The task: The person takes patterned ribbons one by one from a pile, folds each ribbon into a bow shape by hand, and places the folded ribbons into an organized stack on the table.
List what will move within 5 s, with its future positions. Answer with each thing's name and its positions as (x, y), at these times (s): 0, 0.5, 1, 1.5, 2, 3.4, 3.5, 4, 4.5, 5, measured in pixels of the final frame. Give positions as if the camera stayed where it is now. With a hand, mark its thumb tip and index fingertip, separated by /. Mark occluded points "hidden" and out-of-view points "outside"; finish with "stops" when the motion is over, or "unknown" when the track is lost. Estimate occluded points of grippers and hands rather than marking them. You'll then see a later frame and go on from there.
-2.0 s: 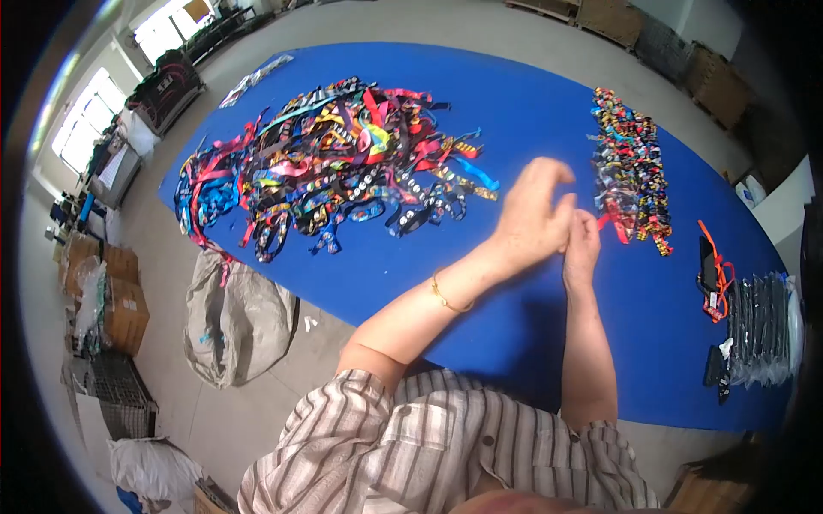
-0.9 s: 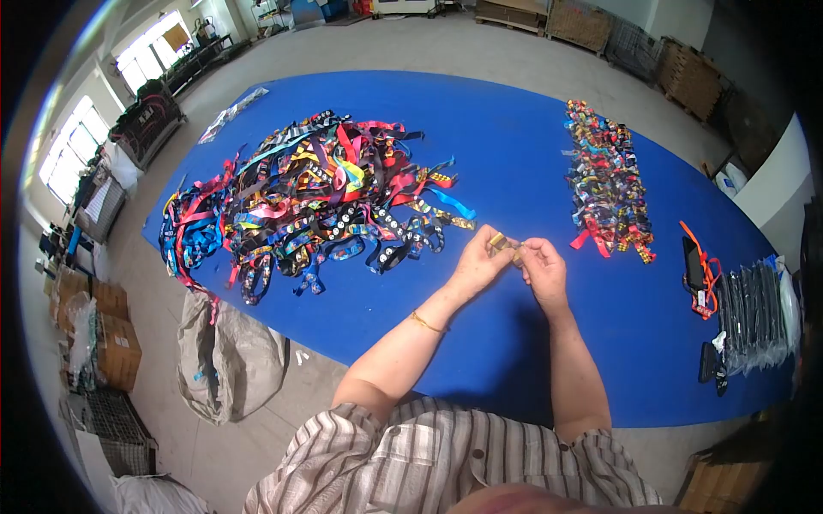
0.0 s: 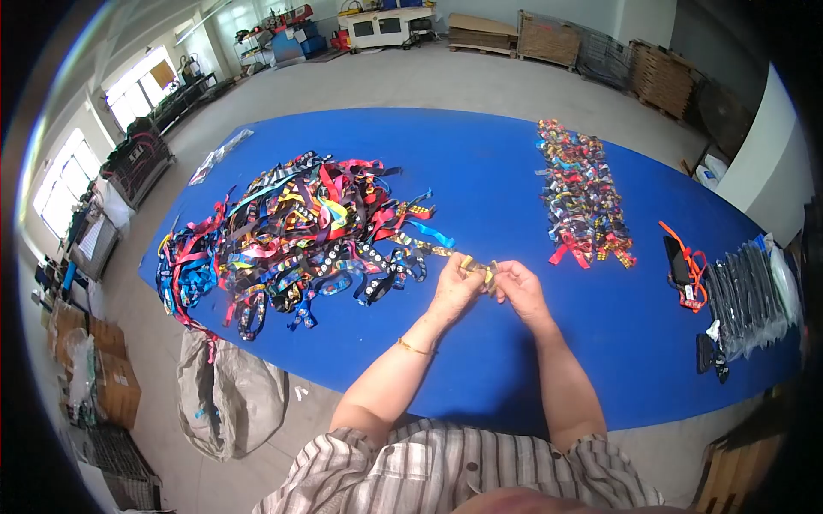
yellow and brown striped ribbon: (480, 272) (485, 278) (485, 275) (490, 277) (494, 272) (485, 265) (492, 270) (500, 288) stops
left hand: (485, 272)/(477, 266) (490, 273)/(481, 269) (490, 274)/(483, 269) (483, 267)/(482, 270) (487, 262)/(486, 266) (492, 271)/(494, 269) (486, 270)/(490, 271) (495, 280)/(488, 285) (496, 285)/(489, 283) (497, 283)/(496, 283)
right hand: (497, 274)/(494, 271) (504, 267)/(504, 266) (502, 268)/(498, 268) (506, 262)/(504, 266) (511, 260)/(506, 262) (504, 269)/(497, 268) (512, 262)/(506, 260) (502, 270)/(499, 272) stops

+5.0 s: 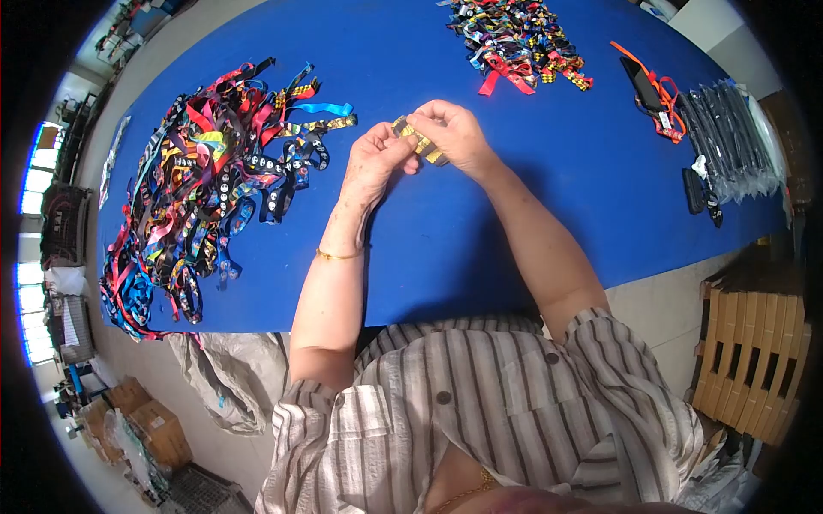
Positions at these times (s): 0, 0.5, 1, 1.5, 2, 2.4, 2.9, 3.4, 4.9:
yellow and brown striped ribbon: (419, 141) (427, 145) (411, 131) (417, 126) (426, 133) (423, 132) (430, 133) (433, 128) (433, 116)
left hand: (412, 138)/(412, 138) (421, 142)/(418, 146) (402, 130)/(403, 131) (389, 131)/(393, 129) (401, 141)/(405, 130) (407, 150)/(417, 127) (415, 153)/(428, 127) (419, 154)/(427, 130) (423, 144)/(431, 122)
right hand: (411, 119)/(410, 126) (418, 110)/(417, 117) (416, 119)/(418, 108) (426, 113)/(435, 106) (438, 105)/(442, 105) (413, 115)/(418, 114) (420, 112)/(425, 113) (434, 90)/(438, 92) (442, 120)/(451, 102)

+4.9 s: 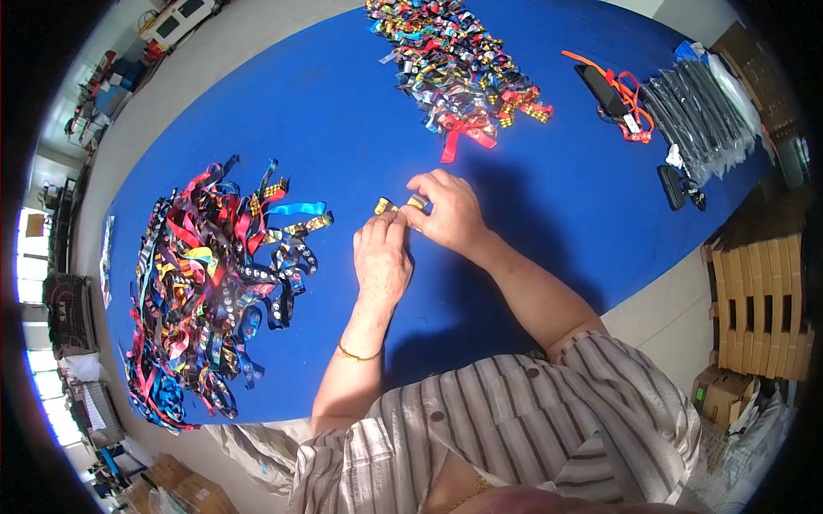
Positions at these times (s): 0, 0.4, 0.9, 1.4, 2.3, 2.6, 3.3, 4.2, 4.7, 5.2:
yellow and brown striped ribbon: (401, 207) (401, 213) (429, 182) (458, 141) (461, 134) stops
right hand: (411, 209)/(416, 189) (410, 213)/(414, 206) (449, 174)/(449, 172) (475, 138)/(477, 131) (472, 135)/(478, 135) (470, 140)/(474, 139) (471, 139)/(472, 136) (453, 153)/(465, 139) (455, 153)/(465, 139) (467, 145)/(473, 141)

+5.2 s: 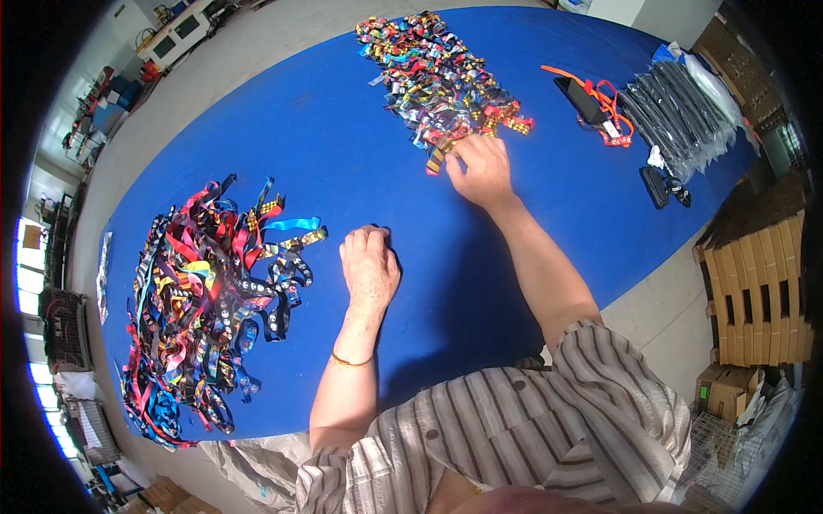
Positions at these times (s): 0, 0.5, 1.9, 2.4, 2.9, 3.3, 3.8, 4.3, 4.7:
black ribbon with white skull print: (291, 269) (291, 269) (291, 269) (291, 269) (291, 269) (291, 269) (281, 273) (336, 271) (341, 268)
left hand: (383, 250)/(385, 233) (383, 249)/(385, 233) (373, 253)/(378, 247) (376, 253)/(381, 246) (376, 254)/(381, 246) (336, 258)/(327, 251) (309, 266)/(299, 260) (384, 256)/(383, 247) (381, 254)/(375, 243)
right hand: (452, 158)/(458, 154) (450, 161)/(457, 165) (434, 186)/(459, 195) (438, 187)/(453, 194) (437, 186)/(457, 195) (436, 185)/(458, 193) (435, 185)/(459, 193) (402, 232)/(393, 222) (405, 211)/(406, 212)

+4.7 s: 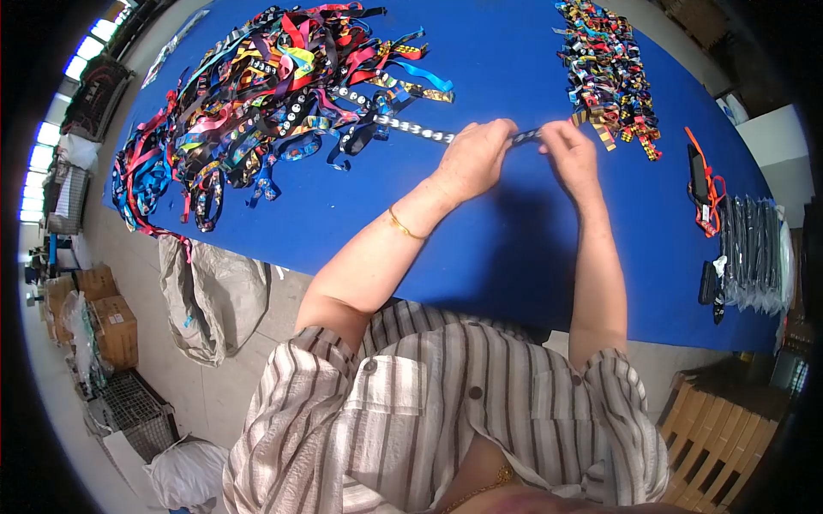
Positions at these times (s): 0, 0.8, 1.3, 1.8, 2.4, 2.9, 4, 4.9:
black ribbon with white skull print: (447, 137) (447, 134) (450, 138) (518, 146) (534, 121) (538, 110) (516, 130) (511, 129)
right hand: (545, 131)/(542, 132) (554, 133)/(555, 111) (522, 150)/(520, 151) (543, 141)/(530, 153) (555, 129)/(527, 117) (562, 125)/(534, 107) (521, 143)/(504, 123) (514, 144)/(504, 124)

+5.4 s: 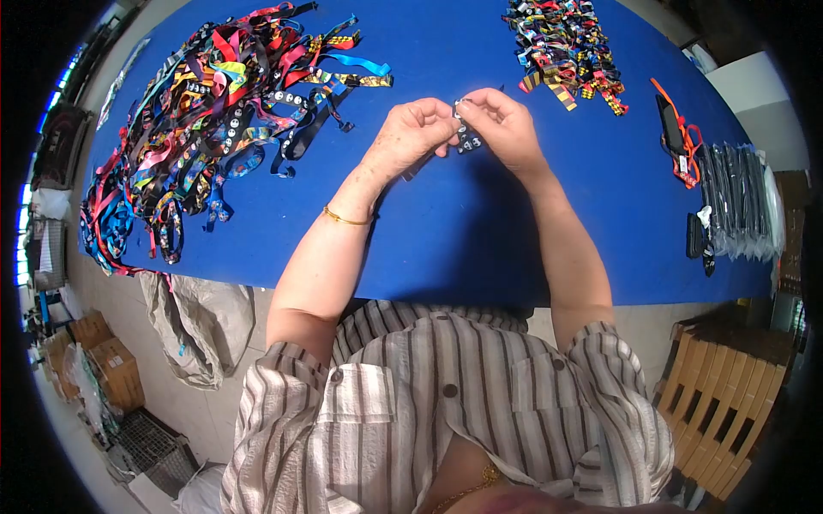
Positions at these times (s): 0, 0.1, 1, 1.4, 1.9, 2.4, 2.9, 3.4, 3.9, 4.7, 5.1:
black ribbon with white skull print: (463, 131) (463, 131) (427, 101) (433, 95) (434, 113) (447, 117) (447, 118) (449, 106) (442, 100) (442, 113) (446, 109)
left hand: (457, 122)/(457, 126) (458, 121)/(457, 126) (403, 83)/(409, 90) (399, 84)/(407, 85) (418, 98)/(425, 96) (434, 110)/(437, 113) (433, 107)/(436, 112) (425, 97)/(425, 99) (419, 89)/(425, 89) (424, 92)/(429, 93) (427, 98)/(426, 92)
right hand: (463, 106)/(458, 103) (460, 108)/(456, 102) (461, 115)/(459, 104) (473, 100)/(462, 115) (461, 109)/(455, 112) (465, 108)/(463, 108) (467, 107)/(458, 108) (483, 91)/(480, 89) (472, 95)/(469, 96) (466, 100)/(465, 97) (465, 103)/(459, 96)

